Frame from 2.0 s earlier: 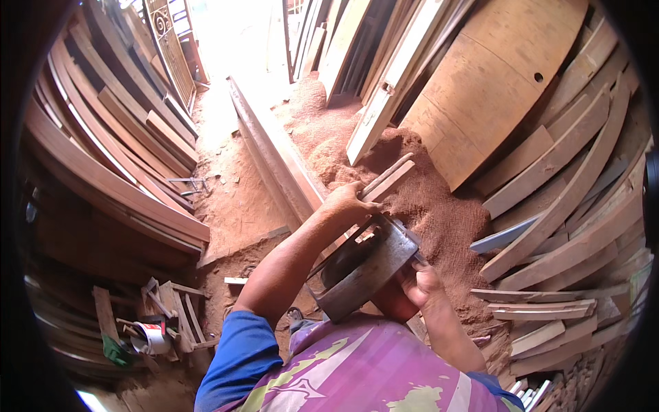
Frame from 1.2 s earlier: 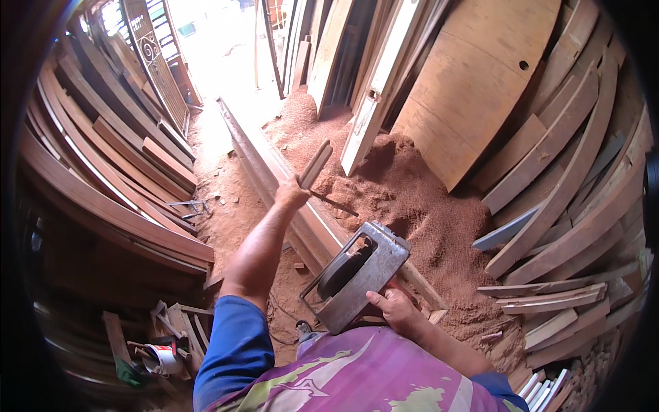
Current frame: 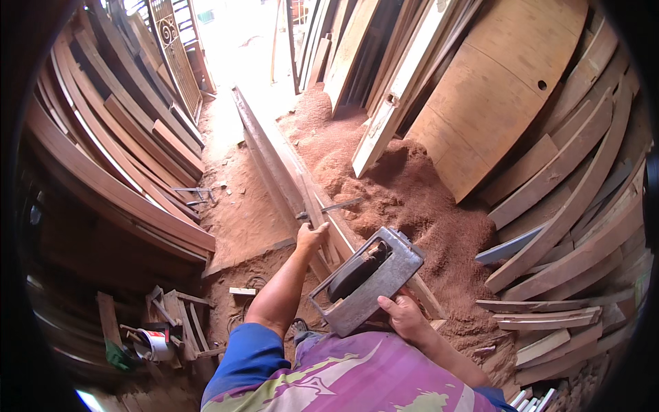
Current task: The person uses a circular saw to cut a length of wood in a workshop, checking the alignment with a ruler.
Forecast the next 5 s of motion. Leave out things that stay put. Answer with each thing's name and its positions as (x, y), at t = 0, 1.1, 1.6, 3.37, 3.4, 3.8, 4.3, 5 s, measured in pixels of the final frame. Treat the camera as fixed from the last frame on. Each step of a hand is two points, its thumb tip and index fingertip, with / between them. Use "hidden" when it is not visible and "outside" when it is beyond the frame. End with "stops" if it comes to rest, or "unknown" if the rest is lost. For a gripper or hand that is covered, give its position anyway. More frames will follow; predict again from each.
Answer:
red and silver circular saw: (367, 281) (371, 279) (403, 298) (425, 323) (423, 322) (424, 316) (429, 321) (430, 320)
left hand: (327, 223)/(317, 227) (338, 275)/(343, 288) (377, 289)/(372, 299) (406, 320)/(386, 296) (406, 320)/(385, 297) (404, 318)/(381, 298) (415, 325)/(390, 300) (414, 325)/(389, 297)
right hand: (382, 297)/(369, 296) (391, 291)/(384, 284) (441, 309)/(426, 297) (434, 368)/(421, 373) (430, 371)/(416, 377) (411, 361)/(409, 357) (445, 360)/(431, 366) (424, 362)/(473, 347)

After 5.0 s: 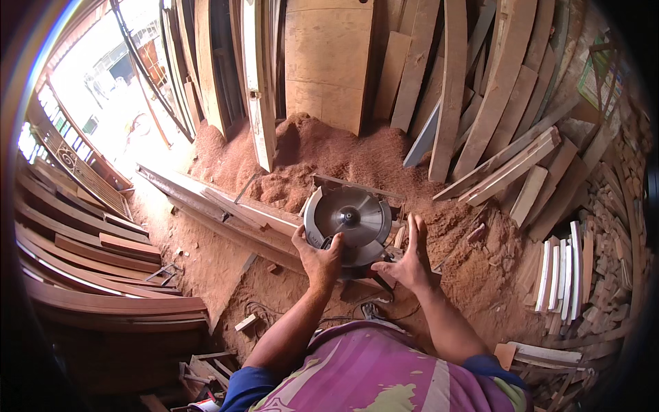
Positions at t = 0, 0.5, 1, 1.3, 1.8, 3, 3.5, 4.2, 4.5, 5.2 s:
red and silver circular saw: (348, 222) (347, 223) (349, 225) (340, 223) (347, 219) (371, 204) (349, 225) (354, 214) (344, 215) (350, 227)
steel try square ruler with red handle: hidden hidden hidden hidden (197, 409) (208, 396) (184, 356) (363, 177) (391, 168) (461, 154)
left hand: (339, 234)/(305, 226) (336, 235)/(303, 227) (338, 235)/(305, 224) (331, 236)/(301, 226) (352, 224)/(313, 217) (232, 396)/(235, 395) (220, 367)/(222, 367) (303, 246)/(307, 237) (334, 238)/(337, 245) (357, 252)/(328, 220)
right hand: (375, 261)/(409, 221) (372, 265)/(400, 212) (388, 237)/(393, 221) (392, 228)/(387, 218) (353, 237)/(350, 213) (389, 215)/(382, 186) (351, 249)/(354, 221) (350, 240)/(330, 240) (371, 238)/(356, 256) (450, 219)/(431, 221)

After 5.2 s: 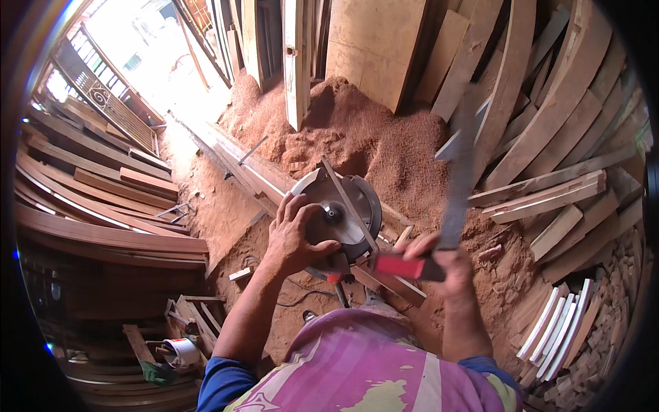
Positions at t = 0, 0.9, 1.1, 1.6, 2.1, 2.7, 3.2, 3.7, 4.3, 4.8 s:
steel try square ruler with red handle: (456, 201) (421, 184) (437, 186) (410, 208) (409, 204) (410, 203) (411, 204) (411, 204) (410, 205) (451, 180)
left hand: (335, 249)/(316, 206) (296, 209)/(281, 198) (305, 225)/(300, 215) (345, 284)/(333, 257) (348, 280)/(326, 260) (353, 282)/(321, 266) (357, 279)/(319, 264) (362, 279)/(322, 262) (362, 280)/(320, 263) (317, 241)/(312, 235)
right hand: (442, 254)/(418, 250) (423, 211)/(418, 214) (442, 205)/(440, 209) (421, 206)/(443, 198) (418, 205)/(437, 197) (420, 207)/(436, 199) (421, 207)/(437, 200) (421, 207)/(437, 200) (419, 208)/(439, 203) (447, 179)/(442, 181)

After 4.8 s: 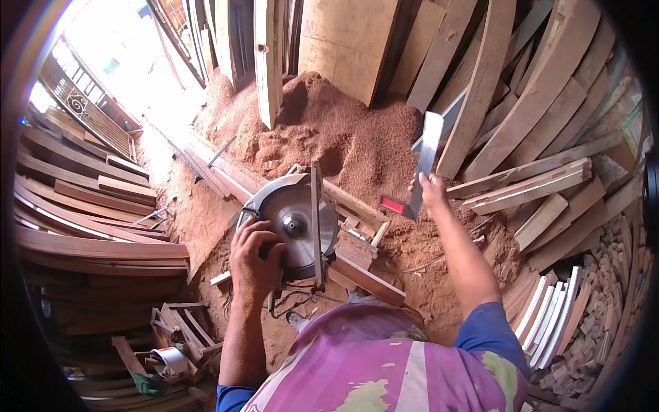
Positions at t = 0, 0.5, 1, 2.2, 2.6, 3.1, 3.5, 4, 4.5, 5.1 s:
red and silver circular saw: (292, 226) (281, 238) (280, 244) (305, 222) (304, 220) (305, 219) (306, 221) (302, 224) (301, 234) (281, 215)
steel try square ruler with red handle: (423, 173) (392, 202) (355, 206) (377, 226) stops
left hand: (281, 248)/(275, 242) (255, 252)/(245, 251) (256, 252)/(234, 235) (284, 232)/(265, 225) (291, 229)/(276, 226) (292, 225)/(279, 226) (293, 227)/(279, 230) (289, 236)/(273, 235) (269, 247)/(262, 242) (260, 217)/(265, 214)
right hand: (420, 172)/(414, 174) (393, 202)/(390, 205) (360, 205)/(361, 206) (340, 272)/(349, 276) (358, 252)/(350, 260) (342, 254)/(353, 256) (348, 252)/(360, 251) (358, 250)/(351, 276) (383, 218)/(373, 236) (279, 202)/(286, 202)

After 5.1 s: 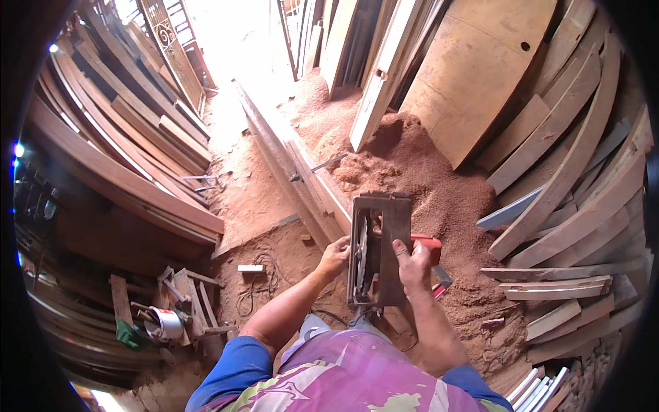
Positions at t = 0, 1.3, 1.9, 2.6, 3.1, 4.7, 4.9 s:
red and silver circular saw: (383, 250) (373, 258) (372, 257) (365, 257) (366, 256) (363, 261) (371, 256)
wooden saw guide fence with metal rod: (308, 177) (271, 211) (273, 212) (304, 213) (314, 213) (323, 212) (326, 210)
steel try square ruler with red handle: (442, 280) (442, 280) (442, 280) (442, 280) (442, 280) (429, 263) (473, 258)
left hand: (358, 243)/(360, 241) (288, 254)/(288, 246) (291, 255)/(290, 248) (316, 254)/(314, 253) (324, 260)/(324, 244) (327, 271)/(315, 237) (334, 266)/(324, 226)
right hand: (395, 242)/(397, 243) (379, 252)/(393, 260) (376, 252)/(392, 257) (369, 254)/(388, 259) (369, 253)/(384, 253) (442, 282)/(445, 274) (468, 265)/(470, 263)

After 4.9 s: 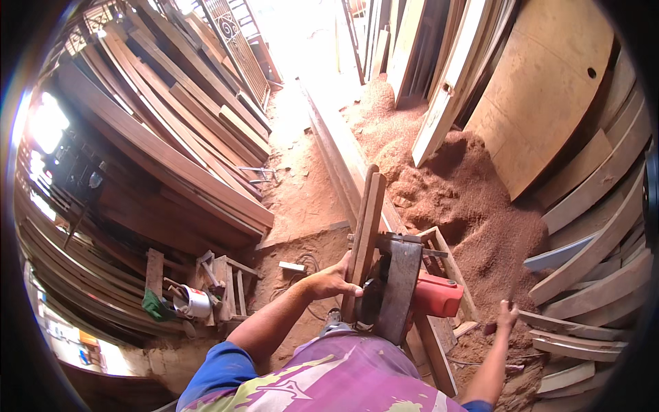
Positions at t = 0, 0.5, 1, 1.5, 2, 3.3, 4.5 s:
wooden saw guide fence with metal rod: (364, 241) (367, 241) (376, 242) (378, 243) (382, 240) stops
steel try square ruler with red handle: (509, 299) (440, 262) (415, 268) (405, 291) (457, 266) (454, 273) (456, 272)
left hand: (364, 294)/(364, 249) (368, 296)/(373, 253) (368, 259)/(378, 248) (375, 254)/(383, 254) (377, 251)/(386, 252) (380, 247)/(388, 252) (380, 247)/(389, 253)
right hand: (502, 305)/(505, 303) (407, 317)/(389, 289) (399, 314)/(386, 303) (393, 321)/(387, 312) (439, 303)/(465, 299) (452, 294)/(476, 279) (453, 295)/(478, 277)

